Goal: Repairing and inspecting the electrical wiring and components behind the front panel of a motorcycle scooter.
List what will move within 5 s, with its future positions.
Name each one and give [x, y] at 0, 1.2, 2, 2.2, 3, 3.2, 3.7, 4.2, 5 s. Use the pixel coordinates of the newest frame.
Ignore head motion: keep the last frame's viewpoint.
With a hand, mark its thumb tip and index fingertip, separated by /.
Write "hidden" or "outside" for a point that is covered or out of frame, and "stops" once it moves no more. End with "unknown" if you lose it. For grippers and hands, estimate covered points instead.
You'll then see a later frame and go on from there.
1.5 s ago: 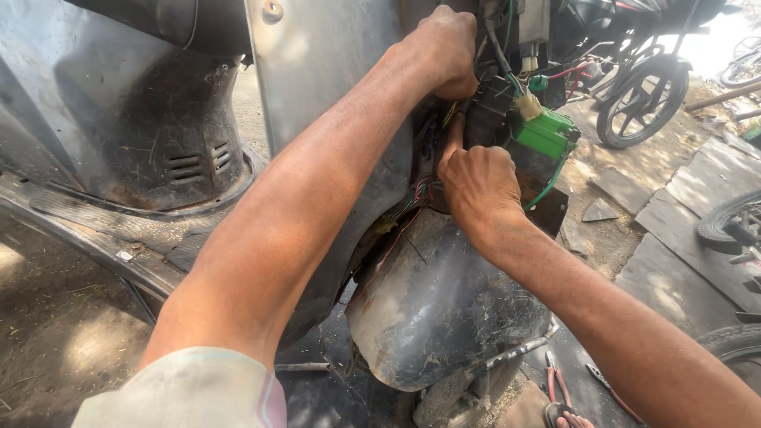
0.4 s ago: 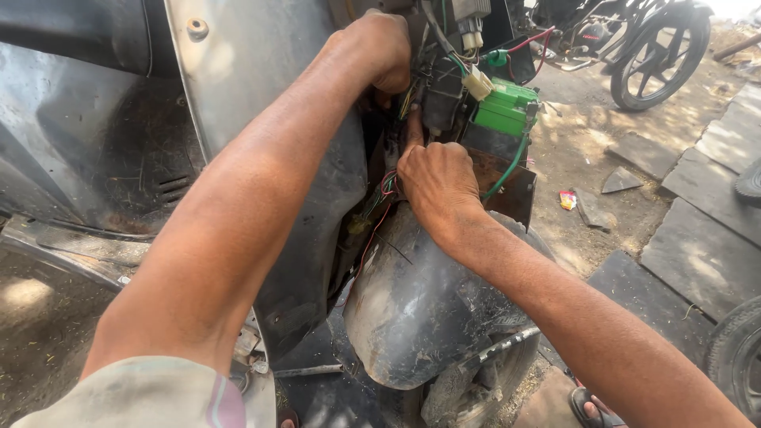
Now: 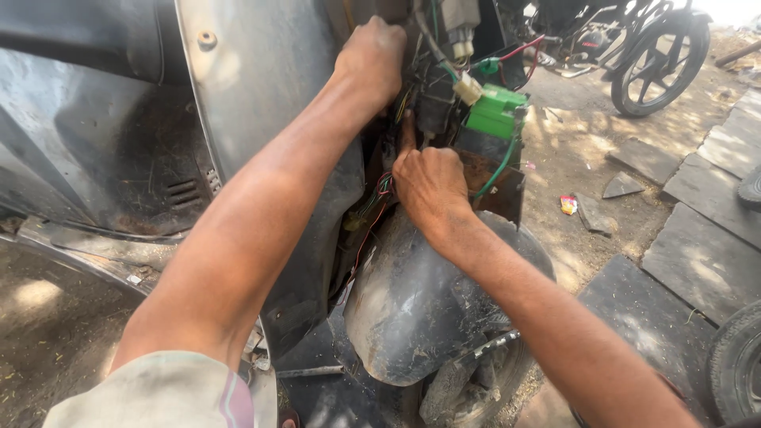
left hand: [385, 82]/[387, 61] [392, 113]/[376, 85] [387, 81]/[379, 60] [394, 98]/[377, 62] [384, 129]/[370, 95] [388, 123]/[378, 94] [384, 121]/[376, 98] [388, 127]/[373, 98] [398, 117]/[406, 54]
right hand: [414, 168]/[417, 127] [419, 184]/[422, 120] [402, 177]/[401, 113] [405, 177]/[403, 116] [391, 207]/[409, 178] [380, 201]/[395, 195] [390, 181]/[382, 201] [422, 177]/[417, 185] [386, 190]/[382, 208]

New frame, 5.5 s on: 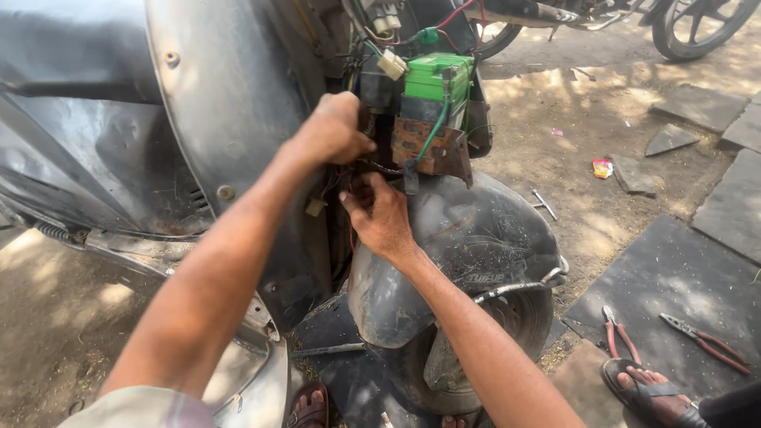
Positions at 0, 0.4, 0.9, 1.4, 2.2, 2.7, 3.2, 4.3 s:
black-taped wiring harness with colored wires and connector: [353, 164] [351, 157] [332, 155] [336, 151] [337, 154] [344, 157] [344, 154] [376, 173]
left hand: [369, 138]/[356, 120] [357, 130]/[355, 117] [345, 205]/[336, 194] [353, 201]/[351, 190] [340, 156]/[355, 149] [358, 157]/[357, 152] [350, 165]/[358, 148] [376, 179]/[387, 170]
right hand: [347, 193]/[357, 186] [352, 192]/[356, 194] [367, 178]/[359, 183] [375, 176]/[373, 184] [371, 184]/[370, 193] [365, 190]/[365, 196] [354, 198]/[380, 192] [613, 353]/[618, 348]

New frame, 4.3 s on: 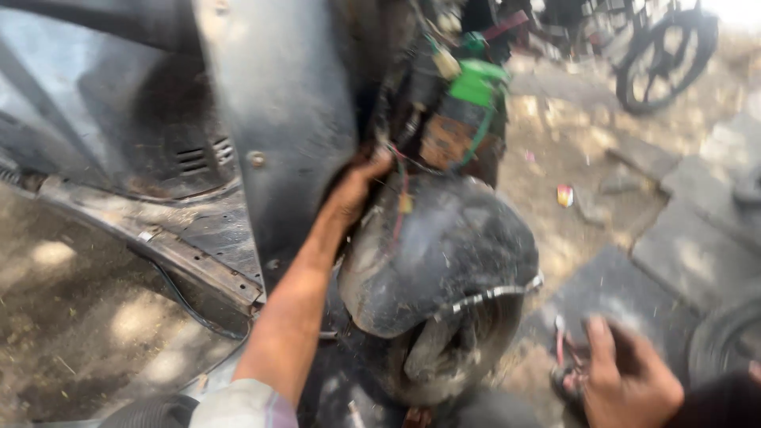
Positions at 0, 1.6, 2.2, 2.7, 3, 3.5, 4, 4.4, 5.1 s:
black-taped wiring harness with colored wires and connector: [384, 143] [360, 119] [367, 103] [369, 109] [367, 99] [365, 102] [367, 97] [368, 100] [364, 105]
worn metal utility knife: hidden [439, 228] [366, 106] [362, 123] [359, 116] [357, 121] stops
left hand: [389, 148]/[390, 143] [366, 131]/[362, 125] [345, 125]/[366, 123] [347, 123]/[368, 116] [348, 123]/[368, 116] [350, 126]/[368, 118] [349, 125]/[368, 117] stops
right hand: [589, 315]/[589, 313] [450, 288]/[460, 267] [357, 122]/[376, 91] [364, 137]/[376, 103] [359, 128]/[369, 95] [360, 135]/[372, 99] [360, 139]/[374, 103] [358, 145]/[370, 105] [357, 145]/[367, 103]

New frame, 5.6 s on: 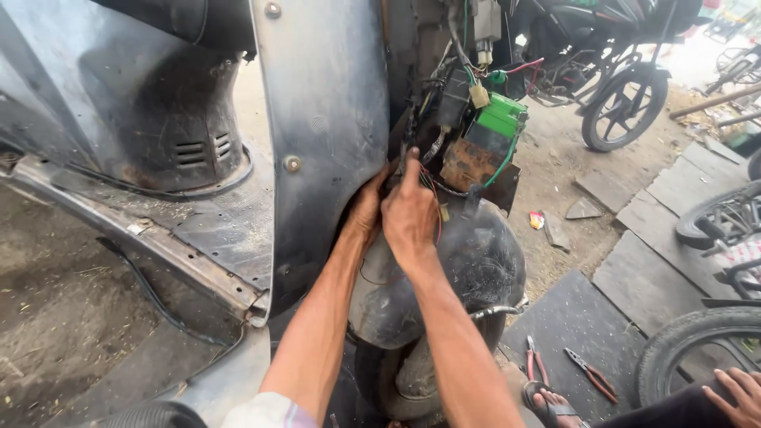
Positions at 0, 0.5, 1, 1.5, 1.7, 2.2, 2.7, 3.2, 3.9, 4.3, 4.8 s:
black-taped wiring harness with colored wires and connector: [407, 143] [399, 143] [403, 149] [402, 152] [400, 148] [402, 144] [399, 153] stops
worn metal utility knife: [403, 164] [447, 223] [457, 224] [458, 221] [452, 221] [413, 165] [410, 157] [408, 179] [409, 184] [401, 188] [400, 186]
left hand: [387, 165]/[404, 158] [400, 153]/[391, 154] [398, 149]/[392, 156] [401, 158]/[407, 153] [404, 160]/[403, 156] [393, 155]/[401, 158] [393, 155]/[402, 161] [392, 154]/[397, 162] [393, 159]/[397, 162] stops
right hand: [401, 188]/[417, 150] [442, 242]/[456, 206] [454, 243]/[468, 208] [454, 240]/[468, 204] [450, 239]/[465, 204] [410, 179]/[430, 146] [410, 167]/[422, 136] [410, 184]/[413, 151] [396, 204]/[403, 166] [399, 202]/[409, 171] [397, 197]/[405, 172]

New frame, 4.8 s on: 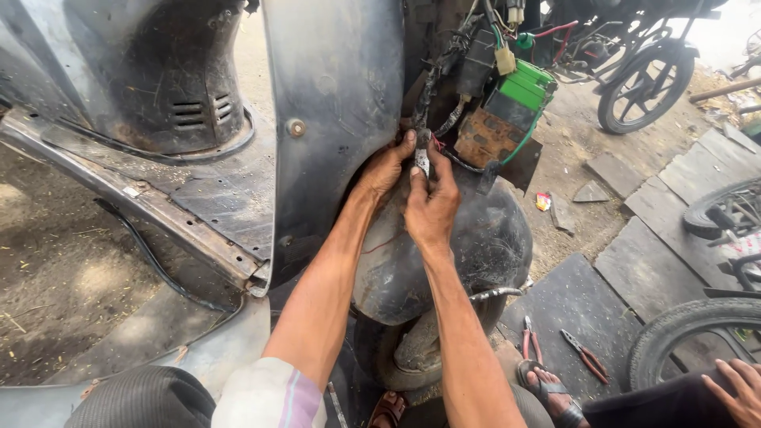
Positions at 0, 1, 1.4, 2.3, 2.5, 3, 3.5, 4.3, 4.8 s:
black-taped wiring harness with colored wires and connector: [420, 124] [417, 123] [417, 123] [415, 114] [419, 106] [428, 109] [422, 101] [425, 116] [426, 114]
worn metal utility knife: [422, 158] [418, 144] [418, 144] [442, 160] [442, 200] [485, 197] [491, 194] [468, 193] [435, 144]
left hand: [417, 133]/[418, 126] [414, 133]/[420, 130] [414, 134]/[420, 135] [412, 124]/[405, 122] [422, 117]/[402, 112] [424, 111]/[415, 113] [424, 109]/[410, 109] [428, 126]/[426, 126] [421, 122]/[418, 126]
right hand: [418, 171]/[429, 144] [419, 155]/[430, 120] [419, 151]/[429, 118] [441, 176]/[443, 142] [444, 219]/[452, 180] [481, 215]/[499, 176] [485, 213]/[502, 175] [467, 214]/[473, 188] [431, 166]/[445, 127]

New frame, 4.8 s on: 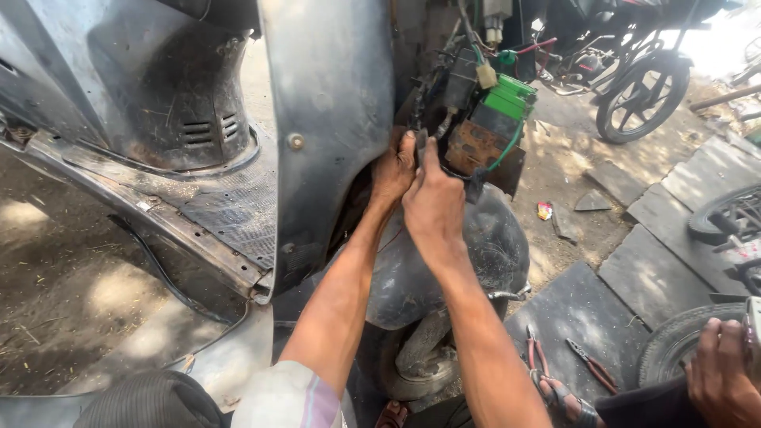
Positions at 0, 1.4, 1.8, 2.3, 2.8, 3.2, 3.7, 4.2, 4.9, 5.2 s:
worn metal utility knife: [421, 150] hidden [428, 140] [403, 158] [410, 148] [409, 145] [409, 144] [410, 150] [405, 155] [409, 144]
left hand: [410, 131]/[408, 135] [413, 134]/[409, 127] [423, 139]/[419, 130] [403, 140]/[413, 142] [399, 136]/[412, 147] [397, 137]/[410, 145] [397, 141]/[411, 147] [393, 143]/[409, 145] [396, 143]/[403, 159] [395, 139]/[407, 149]
right hand: [417, 170]/[430, 134] [419, 198]/[409, 180] [422, 161]/[425, 140] [396, 173]/[415, 144] [402, 161]/[422, 137] [405, 156]/[423, 134] [404, 158]/[421, 135] [402, 161]/[421, 136] [404, 165]/[423, 136] [408, 160]/[425, 132]

